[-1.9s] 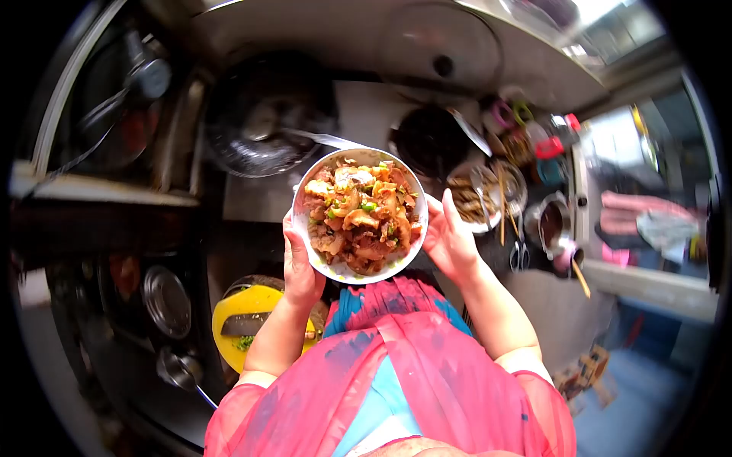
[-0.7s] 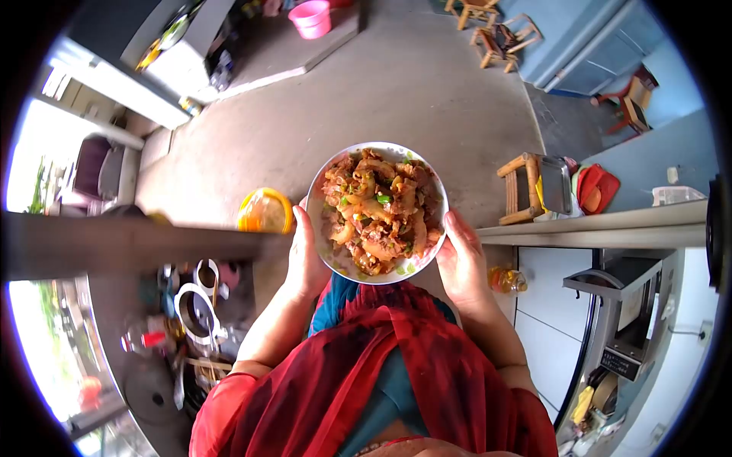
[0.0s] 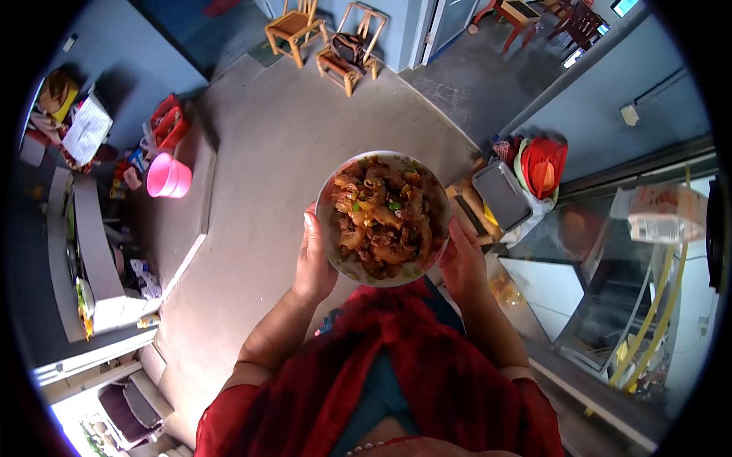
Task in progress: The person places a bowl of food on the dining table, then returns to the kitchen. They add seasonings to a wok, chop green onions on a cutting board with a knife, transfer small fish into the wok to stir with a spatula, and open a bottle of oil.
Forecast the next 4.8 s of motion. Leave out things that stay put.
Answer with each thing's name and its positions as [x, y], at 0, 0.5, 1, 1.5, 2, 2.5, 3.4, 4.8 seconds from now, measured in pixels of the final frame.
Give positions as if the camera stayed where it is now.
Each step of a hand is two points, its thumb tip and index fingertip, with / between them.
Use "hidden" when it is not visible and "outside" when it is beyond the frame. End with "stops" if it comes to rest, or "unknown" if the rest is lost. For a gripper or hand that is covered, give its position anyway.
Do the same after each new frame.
white bowl of stir-fried meat: [383, 218] [453, 15] outside outside outside [606, 12] [615, 22] [606, 15]
left hand: [302, 213]/[336, 194] outside outside outside outside outside/[605, 3] [614, 12]/[615, 16] [605, 7]/[603, 8]
right hand: [454, 222]/[438, 207] [495, 6]/[484, 5] outside outside outside [616, 14]/[614, 14] [625, 25]/[622, 24] [613, 17]/[611, 17]

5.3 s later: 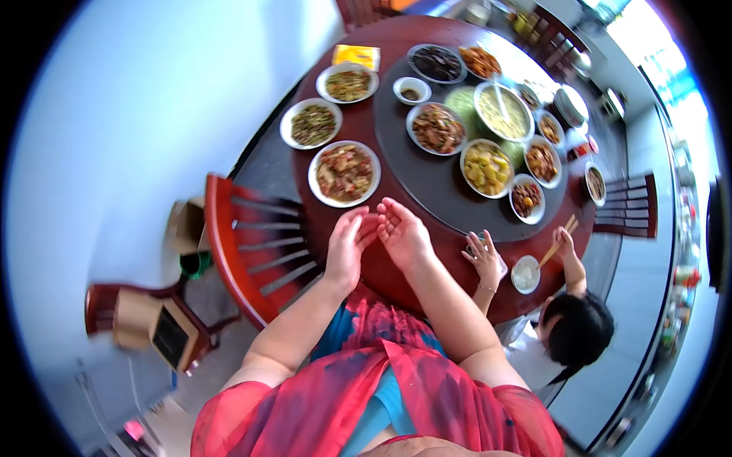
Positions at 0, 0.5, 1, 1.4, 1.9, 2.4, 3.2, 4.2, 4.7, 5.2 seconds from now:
left hand: [355, 216]/[367, 208] [222, 432]/[220, 423] outside outside unknown
right hand: [397, 205]/[387, 200] [219, 419]/[217, 422] outside outside unknown

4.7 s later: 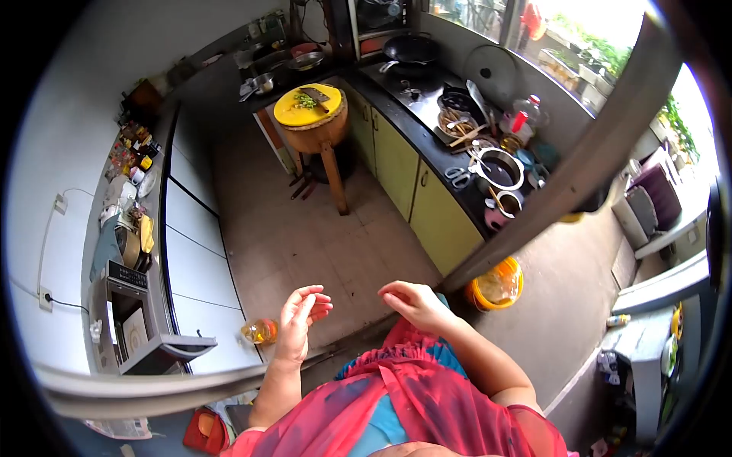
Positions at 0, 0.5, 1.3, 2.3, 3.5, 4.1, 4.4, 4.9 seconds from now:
black wok: [411, 50] [411, 50] [411, 50] [430, 50] [466, 107] [473, 114] [473, 112] [455, 91]
metal spatula: hidden [414, 62] [414, 62] [426, 58] [459, 110] [465, 115] [465, 113] [450, 94]
small metal ladle: hidden [484, 170] [484, 170] [503, 170] [511, 167] [498, 131] [488, 113] [508, 151]
left hand: [312, 295]/[321, 290] [340, 100]/[347, 102] [389, 54]/[382, 57] [384, 42]/[382, 41] [406, 59]/[406, 58] [411, 63]/[413, 63] [410, 62]/[412, 62] [390, 52]/[388, 54]
right hand: [387, 298]/[384, 293] [357, 124]/[358, 126] [457, 110]/[465, 113] [501, 136]/[504, 141] [505, 137]/[509, 141] [485, 98]/[490, 101] [471, 83]/[474, 81] [493, 123]/[498, 125]

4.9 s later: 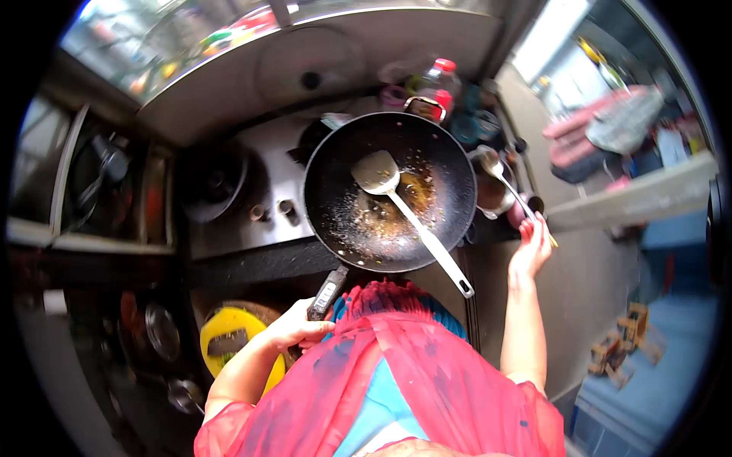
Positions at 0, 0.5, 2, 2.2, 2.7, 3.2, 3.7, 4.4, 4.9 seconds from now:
black wok: [390, 192] [235, 205] [206, 181] stops
metal spatula: [409, 215] [257, 211] [232, 175] stops
small metal ladle: [507, 183] [487, 206] hidden hidden hidden hidden hidden hidden hidden
cleaver with wooden handle: [228, 342] [228, 342] [228, 342] [238, 360] [261, 355] [258, 370] [260, 385] [189, 202] [190, 176]
handful of chopped green onions: [237, 375] [237, 375] [237, 375] [237, 375] [237, 375] [244, 370] [251, 372] [191, 190] [215, 188]
left hand: [337, 328]/[321, 320] [252, 325]/[244, 328] [264, 386]/[263, 384] [267, 392]/[263, 393] [263, 389]/[250, 385] [248, 369]/[229, 374] [243, 379]/[234, 378] [177, 199]/[175, 199] [125, 221]/[137, 224]
right hand: [540, 222]/[537, 212] [502, 225]/[509, 225] [276, 370]/[257, 359] [265, 369]/[250, 358] [285, 370]/[284, 363] [279, 386]/[279, 382] [279, 399]/[279, 395] [205, 236]/[204, 228] [200, 208]/[199, 202]

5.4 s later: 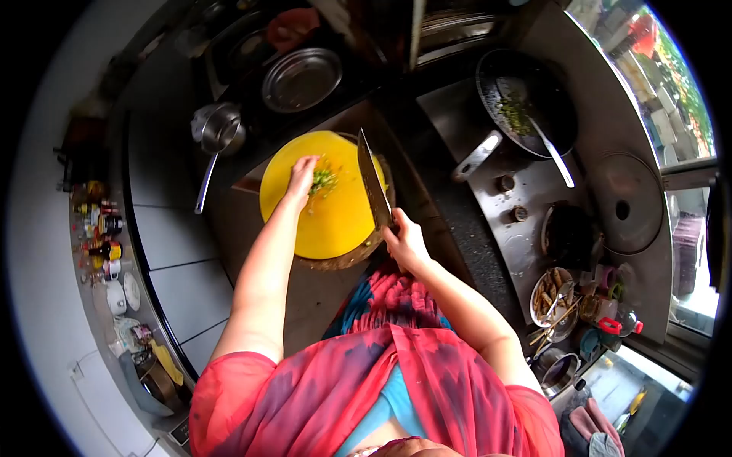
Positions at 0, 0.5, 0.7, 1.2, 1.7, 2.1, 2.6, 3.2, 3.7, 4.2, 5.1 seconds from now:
cleaver with wooden handle: [373, 183] [310, 181] [342, 170] [360, 170] stops
left hand: [311, 155]/[317, 157] [261, 194]/[271, 196] [236, 180]/[250, 192] [288, 191]/[295, 153] [385, 190]/[380, 180] [412, 220]/[407, 212] [540, 267]/[540, 260] [550, 282]/[553, 274] [538, 281]/[539, 273] stops
right hand: [383, 229]/[388, 215] [329, 229]/[328, 218] [345, 213]/[347, 196] [441, 278]/[441, 269] [582, 339]/[585, 334] [620, 316]/[618, 318] [615, 316]/[611, 318] [603, 308]/[605, 306] [599, 286]/[606, 286] [592, 307]/[592, 305] [619, 329]/[617, 328]

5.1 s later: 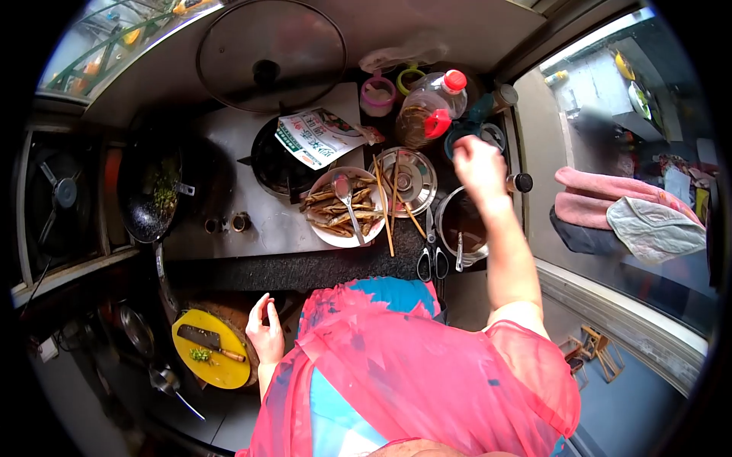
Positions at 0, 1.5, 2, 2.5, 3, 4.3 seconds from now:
small white plastic spoon: hidden [506, 123] [497, 122] [495, 120] [504, 123] [127, 204]
left hand: [270, 306]/[267, 296] [472, 183]/[480, 172] [446, 180]/[458, 170] [438, 176]/[448, 166] [438, 179]/[446, 169] [168, 226]/[171, 221]
right hand: [460, 147]/[460, 146] [514, 130]/[508, 124] [509, 131]/[504, 129] [495, 124]/[493, 121] [515, 129]/[515, 127] [136, 202]/[137, 194]

